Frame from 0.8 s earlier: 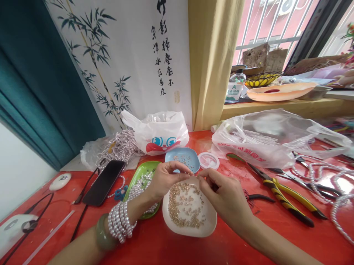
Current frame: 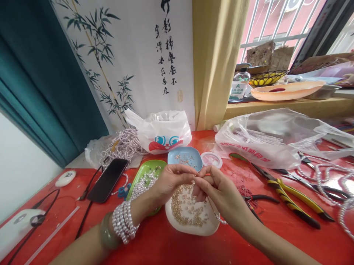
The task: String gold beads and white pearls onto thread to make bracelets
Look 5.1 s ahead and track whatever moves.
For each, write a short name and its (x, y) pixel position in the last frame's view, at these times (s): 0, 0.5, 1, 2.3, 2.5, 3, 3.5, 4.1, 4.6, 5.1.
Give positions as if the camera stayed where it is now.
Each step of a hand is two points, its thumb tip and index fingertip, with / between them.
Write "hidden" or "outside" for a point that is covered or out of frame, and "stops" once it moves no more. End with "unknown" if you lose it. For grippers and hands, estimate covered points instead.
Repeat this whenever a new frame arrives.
pearl and gold bead bracelet strand: (217, 215) (223, 212) (210, 224) (193, 216) (191, 211) (194, 195) (203, 200) (192, 195) (188, 198) (195, 194)
left hand: (196, 177)/(195, 173) (201, 183)/(200, 182) (203, 197)/(209, 200) (194, 193)/(198, 194) (193, 194)/(197, 194) (198, 194)/(198, 184) (213, 185)/(212, 184) (206, 177)/(200, 177) (200, 184)/(196, 181) (189, 178)/(183, 180)
right hand: (196, 177)/(200, 181) (197, 176)/(199, 183) (205, 167)/(212, 177) (215, 156)/(221, 166) (216, 156)/(224, 167) (220, 150)/(227, 162) (214, 155)/(214, 161) (200, 169)/(203, 177) (194, 177)/(203, 186) (209, 178)/(223, 187)

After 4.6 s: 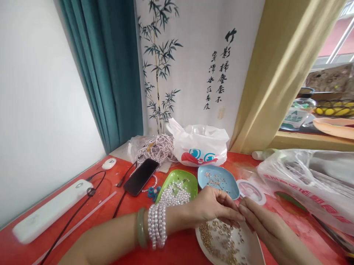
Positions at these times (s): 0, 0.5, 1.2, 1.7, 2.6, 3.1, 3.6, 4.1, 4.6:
pearl and gold bead bracelet strand: (226, 230) (233, 228) (236, 236) (235, 236) (233, 235) (233, 235) (230, 238) (236, 244) (234, 239)
left hand: (253, 220)/(240, 214) (231, 206)/(221, 206) (221, 228)/(230, 234) (222, 228)/(232, 237) (187, 179)/(190, 179) (196, 179)/(197, 181) (236, 212)/(230, 208) (239, 219)/(234, 214) (244, 224)/(235, 217)
right hand: (239, 209)/(248, 223) (255, 216)/(273, 235) (249, 200)/(266, 214) (229, 189)/(229, 196) (229, 191)/(227, 193) (238, 195)/(242, 197) (240, 229)/(241, 229) (247, 227)/(258, 235) (247, 231)/(259, 238)

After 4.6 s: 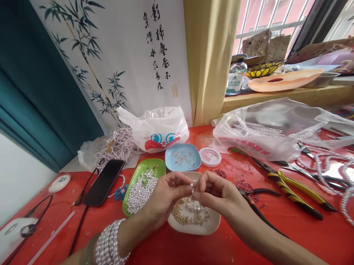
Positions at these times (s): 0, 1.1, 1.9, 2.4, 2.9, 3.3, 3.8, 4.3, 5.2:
pearl and gold bead bracelet strand: (194, 202) (194, 202) (191, 199) (195, 188) (204, 179) (185, 189) (189, 196) (189, 198) (189, 193)
left hand: (194, 189)/(188, 185) (187, 186)/(190, 174) (183, 192)/(186, 197) (189, 181)/(187, 181) (185, 184)/(186, 184) (179, 170)/(183, 165) (186, 182)/(188, 170) (189, 187)/(191, 176) (189, 188)/(192, 178)
right hand: (193, 195)/(204, 195) (200, 185)/(194, 186) (194, 201)/(194, 204) (209, 194)/(212, 192) (224, 172)/(229, 176) (196, 215)/(200, 214) (195, 193)/(201, 197) (191, 194)/(197, 197) (189, 196)/(197, 197)

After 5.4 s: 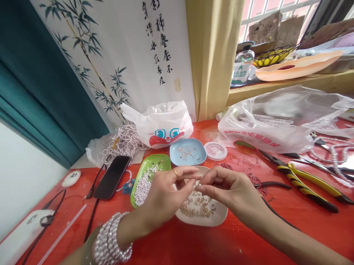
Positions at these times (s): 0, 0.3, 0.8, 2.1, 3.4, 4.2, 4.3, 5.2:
pearl and gold bead bracelet strand: (196, 185) (196, 185) (194, 185) (212, 211) (165, 196) (166, 195) (166, 196) (166, 199)
black-handled needle-nose pliers: (265, 187) (265, 187) (265, 187) (265, 187) (207, 176) (211, 179) (211, 179) (209, 182)
left hand: (194, 181)/(198, 171) (192, 181)/(200, 170) (198, 179)/(199, 171) (212, 213)/(216, 214) (188, 170)/(187, 166) (189, 170)/(188, 166) (189, 169)/(188, 167) (188, 166)/(187, 165)
right hand: (197, 188)/(206, 190) (196, 186)/(204, 188) (201, 178)/(209, 181) (249, 209)/(235, 199) (209, 187)/(197, 184) (209, 185)/(188, 169) (207, 184)/(188, 168) (215, 185)/(199, 189)

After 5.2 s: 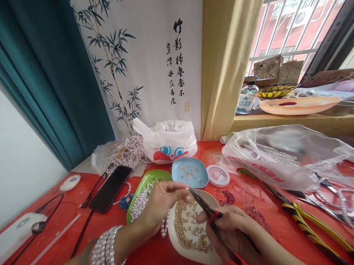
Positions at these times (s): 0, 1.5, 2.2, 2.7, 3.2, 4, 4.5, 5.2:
pearl and gold bead bracelet strand: (165, 225) (166, 225) (176, 217) (182, 211) (184, 212) (186, 210) (187, 214) (188, 212)
black-handled needle-nose pliers: (211, 213) (214, 211) stops
left hand: (190, 191)/(189, 189) (191, 194)/(192, 197) (185, 191)/(193, 195) (191, 196)/(193, 191) (192, 193)/(195, 190) (192, 196)/(197, 193) (195, 200)/(198, 196) (194, 200)/(197, 196)
right hand: (216, 218)/(200, 220) (214, 218)/(198, 217) (222, 211)/(208, 199) (221, 212)/(211, 201) (220, 209)/(210, 199) (225, 213)/(208, 201) (226, 218)/(210, 211) (223, 215)/(210, 216)

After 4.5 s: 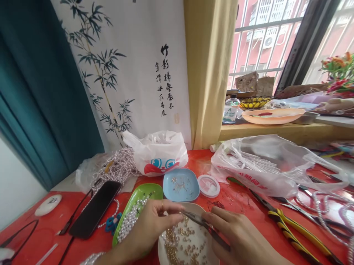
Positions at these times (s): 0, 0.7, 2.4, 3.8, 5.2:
black-handled needle-nose pliers: (207, 227) (205, 225) hidden (221, 205) (208, 223)
left hand: (183, 217)/(187, 211) (183, 216)/(186, 211) (182, 217)/(181, 212) (184, 219)/(180, 217) (183, 212)/(182, 208)

